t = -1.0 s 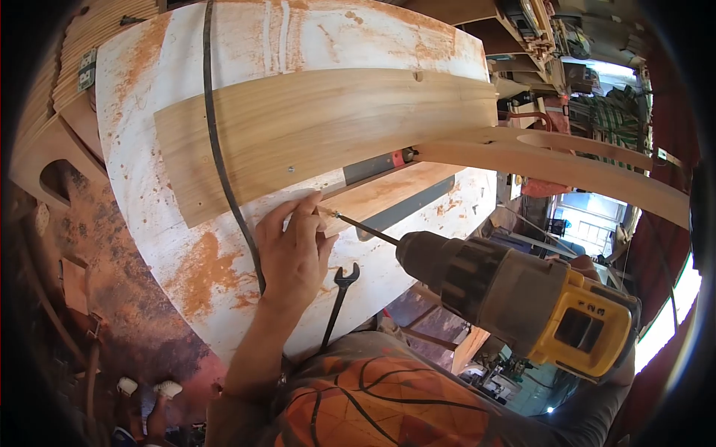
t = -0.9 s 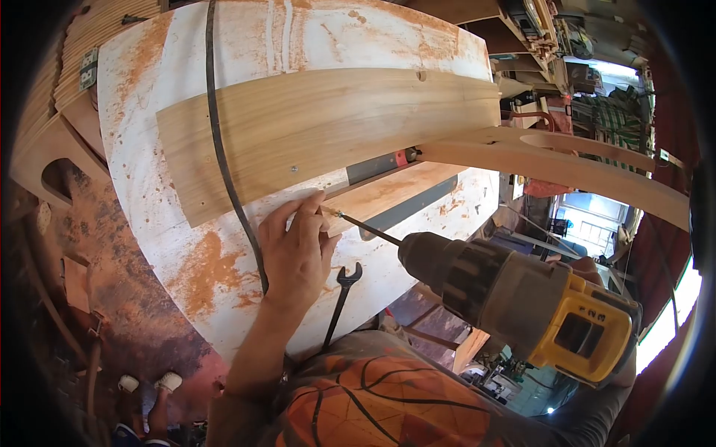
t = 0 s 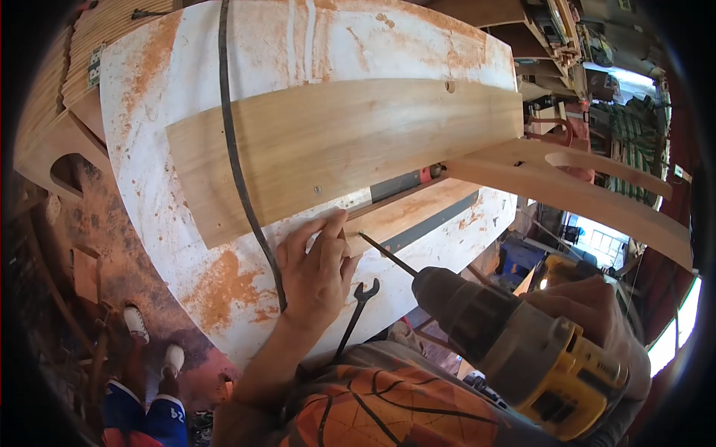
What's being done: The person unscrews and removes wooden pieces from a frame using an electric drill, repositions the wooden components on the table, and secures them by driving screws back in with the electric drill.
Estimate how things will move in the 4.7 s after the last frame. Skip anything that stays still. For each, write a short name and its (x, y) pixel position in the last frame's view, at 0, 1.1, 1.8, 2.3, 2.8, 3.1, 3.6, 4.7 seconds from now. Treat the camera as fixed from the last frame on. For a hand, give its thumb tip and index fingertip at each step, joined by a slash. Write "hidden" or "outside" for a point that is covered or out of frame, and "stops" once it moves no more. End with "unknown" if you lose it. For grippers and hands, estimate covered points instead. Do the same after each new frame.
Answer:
yellow and black cordless drill: hidden (531, 300) (555, 329) (535, 305) (561, 302) (566, 299) (528, 296) (543, 294)
black open-end wrench: (355, 317) (355, 317) (355, 317) (355, 323) (376, 302) (446, 295) (502, 234) (488, 210)
left hand: (353, 260)/(346, 241) (586, 365)/(605, 342) (402, 337)/(384, 326) (373, 312)/(359, 310) (385, 312)/(376, 311) (455, 298)/(450, 291) (501, 244)/(513, 227) (494, 212)/(492, 206)

